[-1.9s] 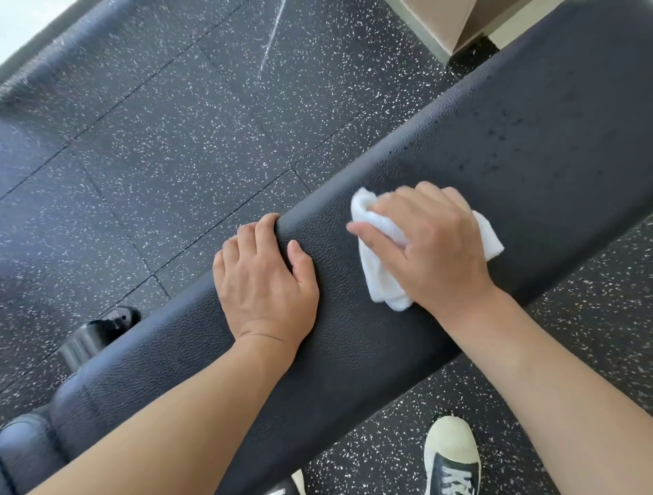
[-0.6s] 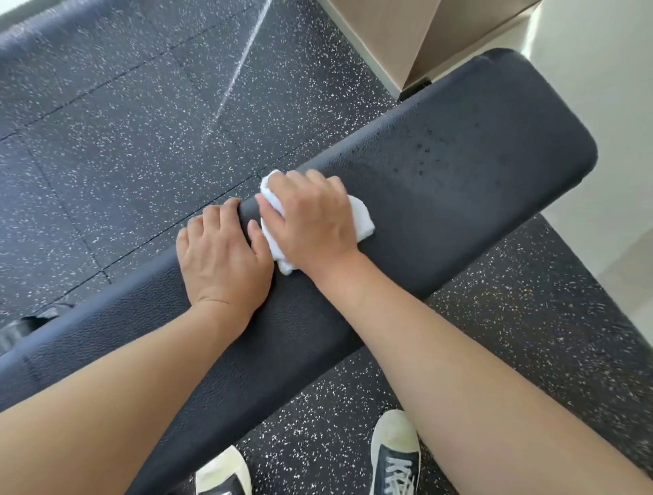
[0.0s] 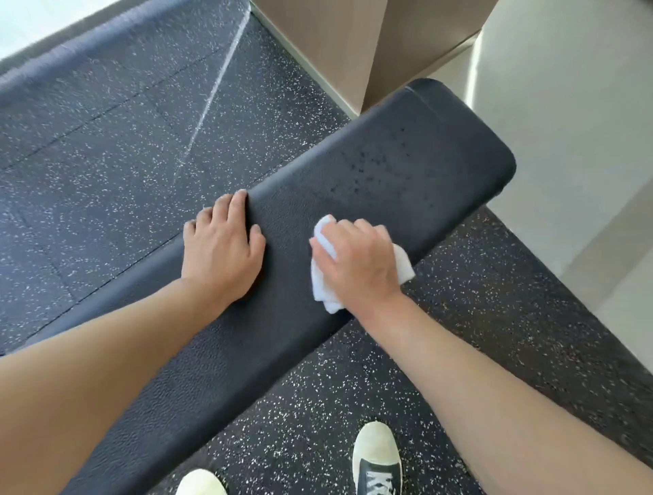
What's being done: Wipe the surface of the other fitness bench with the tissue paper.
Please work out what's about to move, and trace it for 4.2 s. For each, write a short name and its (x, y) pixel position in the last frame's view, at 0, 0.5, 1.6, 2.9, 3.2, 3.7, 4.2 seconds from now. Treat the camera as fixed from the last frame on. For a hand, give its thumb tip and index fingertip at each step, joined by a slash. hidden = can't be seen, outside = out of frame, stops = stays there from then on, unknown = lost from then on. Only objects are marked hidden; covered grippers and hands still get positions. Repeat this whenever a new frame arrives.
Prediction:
white tissue paper: (348, 265) (469, 211) (351, 261) (389, 197) (354, 210) (342, 205) (454, 170)
left hand: (254, 227)/(239, 199) (248, 186)/(247, 205) (249, 185)/(247, 198) (247, 189)/(247, 202) stops
right hand: (325, 239)/(338, 244) (456, 178)/(464, 191) (321, 239)/(329, 244) (371, 170)/(382, 178) (320, 194)/(336, 197) (319, 184)/(331, 186) (452, 139)/(459, 155)

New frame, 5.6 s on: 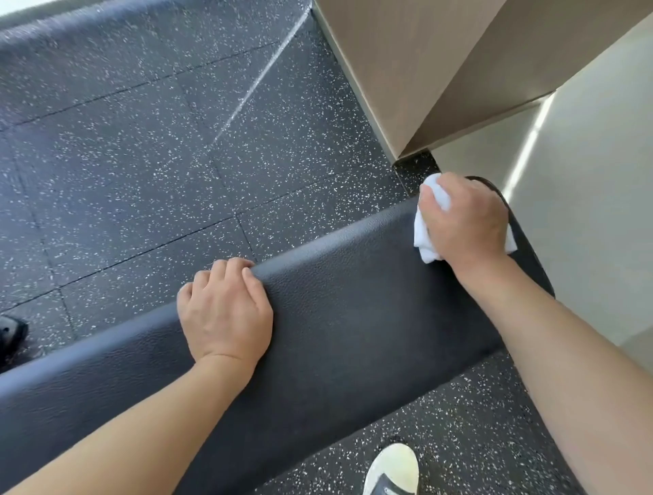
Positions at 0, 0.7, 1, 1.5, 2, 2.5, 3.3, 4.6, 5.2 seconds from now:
white tissue paper: (451, 223) (459, 229) (320, 259) (453, 226) (337, 339) (365, 346) (444, 388) (454, 216) (507, 320)
left hand: (242, 273)/(247, 276) (244, 271)/(247, 275) (242, 272)/(247, 281) (244, 272)/(246, 276) (242, 272)/(243, 278) (288, 291)/(299, 248) (387, 310)/(413, 279) stops
right hand: (431, 189)/(442, 205) (434, 193)/(442, 206) (288, 231)/(298, 241) (431, 190)/(440, 203) (302, 307)/(318, 314) (341, 311)/(349, 314) (424, 347)/(431, 349) (442, 173)/(436, 185) (485, 273)/(495, 305)

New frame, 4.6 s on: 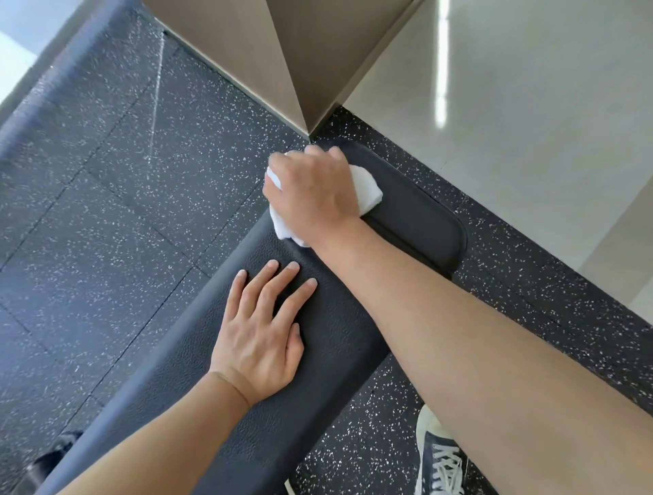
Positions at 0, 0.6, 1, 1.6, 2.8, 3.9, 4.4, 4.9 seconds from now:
white tissue paper: (316, 199) (401, 285) (328, 228) (317, 416) (415, 329) (358, 391) (321, 434) (383, 352)
right hand: (275, 167)/(281, 180) (366, 245)/(384, 274) (290, 199)/(303, 213) (327, 379)/(332, 415) (437, 308)/(423, 332) (388, 367)/(375, 397) (353, 414)/(336, 436) (414, 336)/(401, 363)

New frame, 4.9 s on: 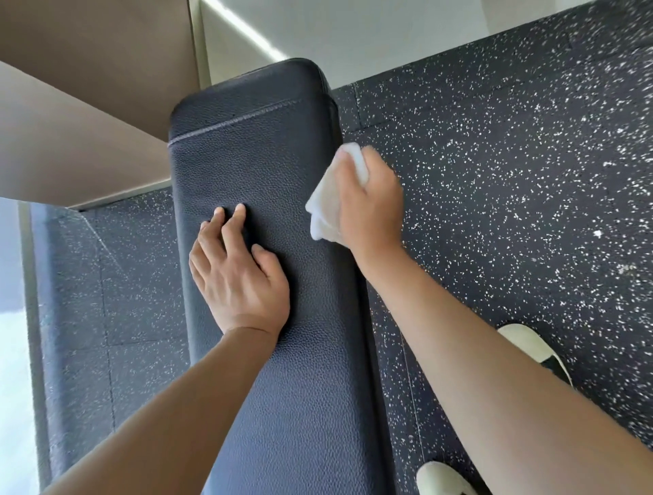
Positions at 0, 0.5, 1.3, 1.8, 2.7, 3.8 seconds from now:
white tissue paper: (335, 196) (349, 304) (363, 401) (376, 448) (384, 486) outside
left hand: (255, 248)/(238, 212) (255, 251)/(241, 213) (308, 466)/(292, 410) (307, 468)/(288, 413) (306, 466)/(286, 411) outside
right hand: (345, 161)/(350, 185) (354, 266)/(349, 284) (362, 364)/(378, 394) (379, 408)/(396, 439) (377, 444)/(404, 475) outside

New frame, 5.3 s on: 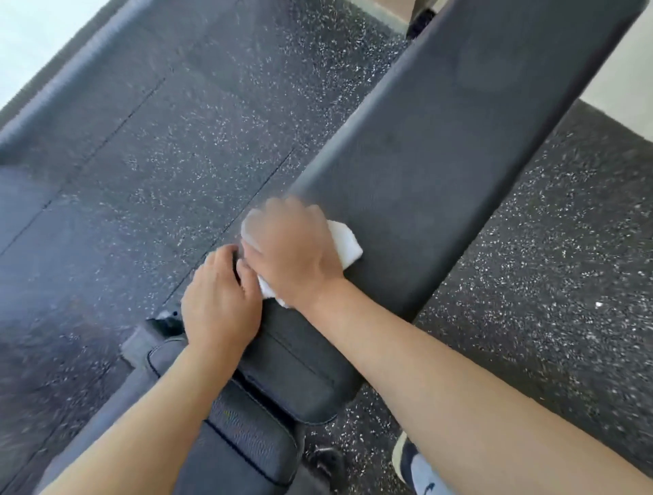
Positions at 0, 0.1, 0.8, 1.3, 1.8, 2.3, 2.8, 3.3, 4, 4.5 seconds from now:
white tissue paper: (298, 255) (290, 256) (319, 203) (362, 119) (225, 275) (296, 183) (234, 257) (348, 127) (360, 124) (391, 86)
left hand: (237, 262)/(239, 266) (233, 261)/(240, 269) (237, 264)/(235, 255) (241, 267)/(238, 260) (179, 319)/(196, 314) (202, 287)/(214, 282) (215, 347)/(198, 326) (238, 253)/(240, 249) (280, 183)/(295, 203) (334, 125)/(342, 143)
right hand: (261, 234)/(270, 234) (253, 242)/(262, 243) (283, 194)/(296, 191) (322, 115)/(341, 121) (189, 286)/(199, 280) (272, 186)/(289, 184) (198, 267)/(214, 258) (329, 130)/(342, 124) (321, 135)/(337, 128) (353, 97)/(368, 94)

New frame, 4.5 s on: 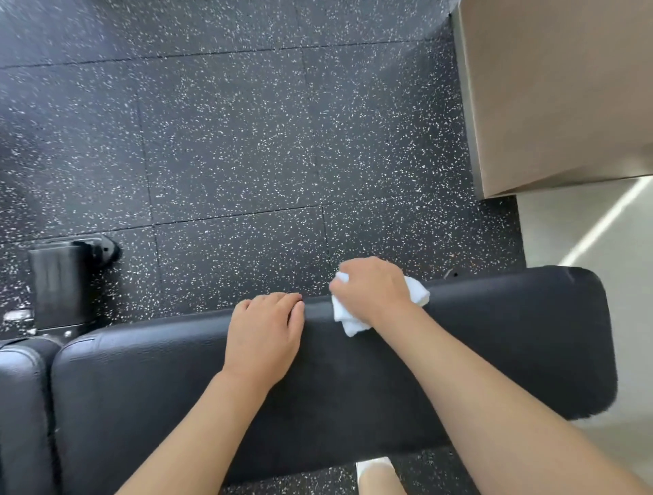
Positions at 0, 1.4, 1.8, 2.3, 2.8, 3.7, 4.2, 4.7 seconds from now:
white tissue paper: (369, 302) (579, 279) (612, 333) (565, 271) (632, 354) (614, 318) (615, 375) (588, 291)
left hand: (293, 303)/(297, 307) (527, 278)/(506, 280) (566, 275)/(537, 281) (568, 276)/(540, 272) (569, 277)/(543, 268) (568, 276)/(540, 273) (565, 275)/(541, 272) (564, 275)/(536, 269)
right hand: (339, 279)/(351, 288) (562, 252)/(566, 265) (625, 311)/(636, 337) (564, 246)/(576, 261) (620, 320)/(627, 343) (619, 284)/(622, 306) (621, 339)/(611, 363) (589, 260)/(603, 287)

